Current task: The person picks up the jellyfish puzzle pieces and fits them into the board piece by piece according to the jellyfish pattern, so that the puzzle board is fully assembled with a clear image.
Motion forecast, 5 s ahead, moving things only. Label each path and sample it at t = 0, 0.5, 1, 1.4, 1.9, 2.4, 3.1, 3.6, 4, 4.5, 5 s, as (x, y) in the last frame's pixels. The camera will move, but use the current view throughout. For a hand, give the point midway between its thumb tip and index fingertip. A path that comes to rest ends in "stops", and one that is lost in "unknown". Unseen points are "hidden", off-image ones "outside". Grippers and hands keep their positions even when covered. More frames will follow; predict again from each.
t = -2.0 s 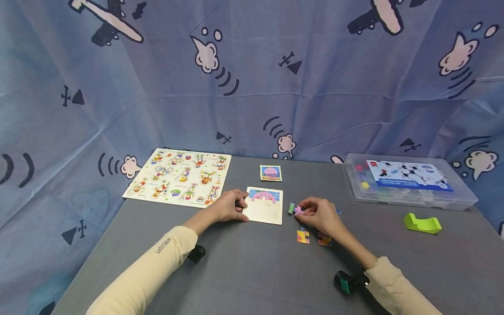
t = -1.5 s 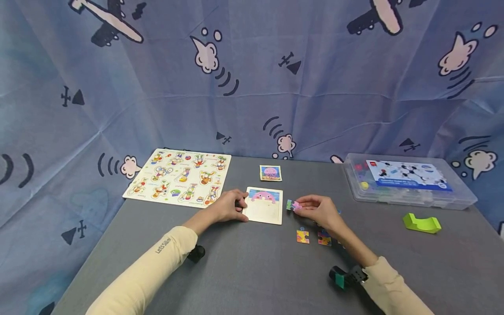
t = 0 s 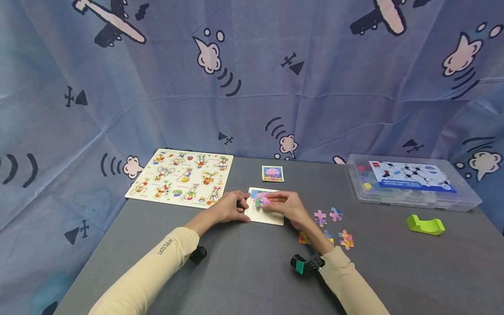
pink puzzle piece: (320, 218) (320, 218) (320, 218) (320, 218) (320, 218) (320, 218) (320, 218) (320, 218) (320, 216) (317, 212) (310, 210)
right hand: (274, 202) (266, 202) (266, 203) (266, 199) (265, 201) (276, 196) (318, 201) (334, 214) (332, 215) (330, 210) (323, 209)

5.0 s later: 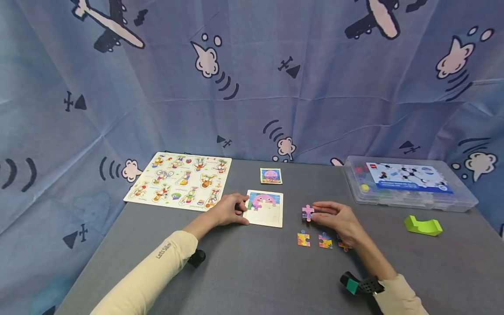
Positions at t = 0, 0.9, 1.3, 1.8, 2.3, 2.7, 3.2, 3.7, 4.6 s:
pink puzzle piece: (308, 212) (284, 206) (275, 205) (267, 205) (263, 205) stops
right hand: (321, 211) (298, 204) (288, 203) (279, 204) (275, 204) (275, 205) (276, 203) (273, 204) (313, 199)

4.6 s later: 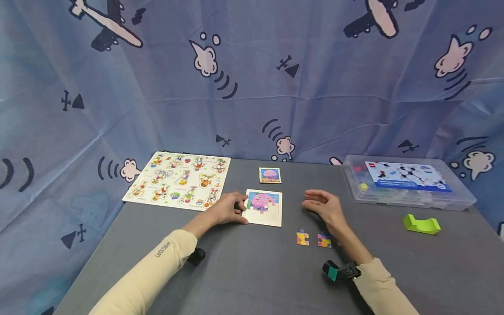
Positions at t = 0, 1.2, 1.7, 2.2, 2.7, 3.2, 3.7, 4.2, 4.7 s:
blue and pink puzzle piece: (333, 215) (333, 215) (333, 215) (332, 215) (330, 217) (330, 215) (329, 212) (320, 211) (310, 208)
right hand: (312, 198) (347, 215) (345, 214) (344, 215) (344, 217) (343, 214) (345, 211) (335, 211) (324, 209)

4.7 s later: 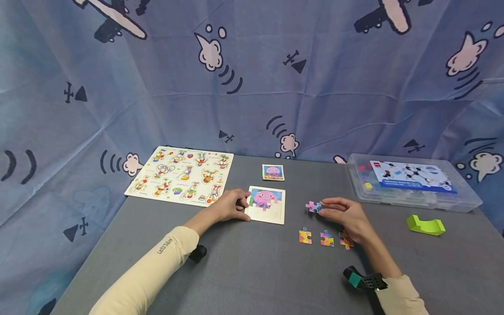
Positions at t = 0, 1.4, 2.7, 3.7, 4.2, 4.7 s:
blue and pink puzzle piece: (314, 207) (280, 203) (276, 203) stops
right hand: (328, 208) (295, 203) (289, 202) (309, 209) (316, 234) (316, 232)

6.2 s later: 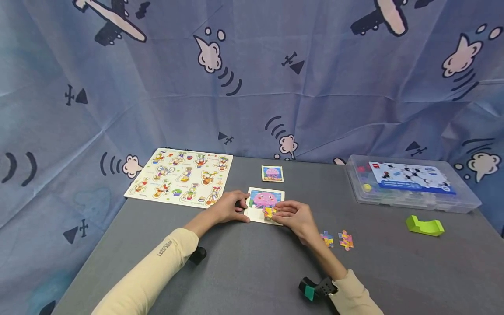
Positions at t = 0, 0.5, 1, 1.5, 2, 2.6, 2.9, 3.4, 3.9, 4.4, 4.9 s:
yellow and orange corner puzzle piece: (270, 213) (259, 212) (254, 212) stops
right hand: (282, 212) (271, 211) (266, 211) (264, 211) (264, 211) (261, 208) (261, 209) (277, 206) (315, 211) (340, 231) (351, 237)

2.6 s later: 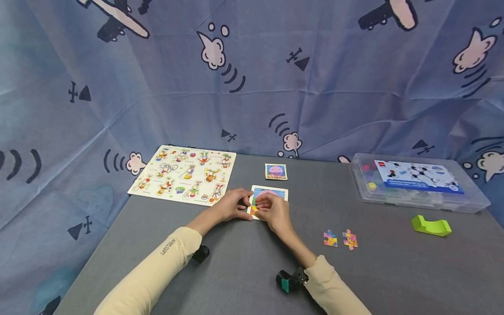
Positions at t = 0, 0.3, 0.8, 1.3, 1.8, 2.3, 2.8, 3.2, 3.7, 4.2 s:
right hand: (264, 207) (264, 207) (280, 205) (319, 210) (344, 230) (355, 237) (358, 236) (345, 238) (342, 236) (354, 235)

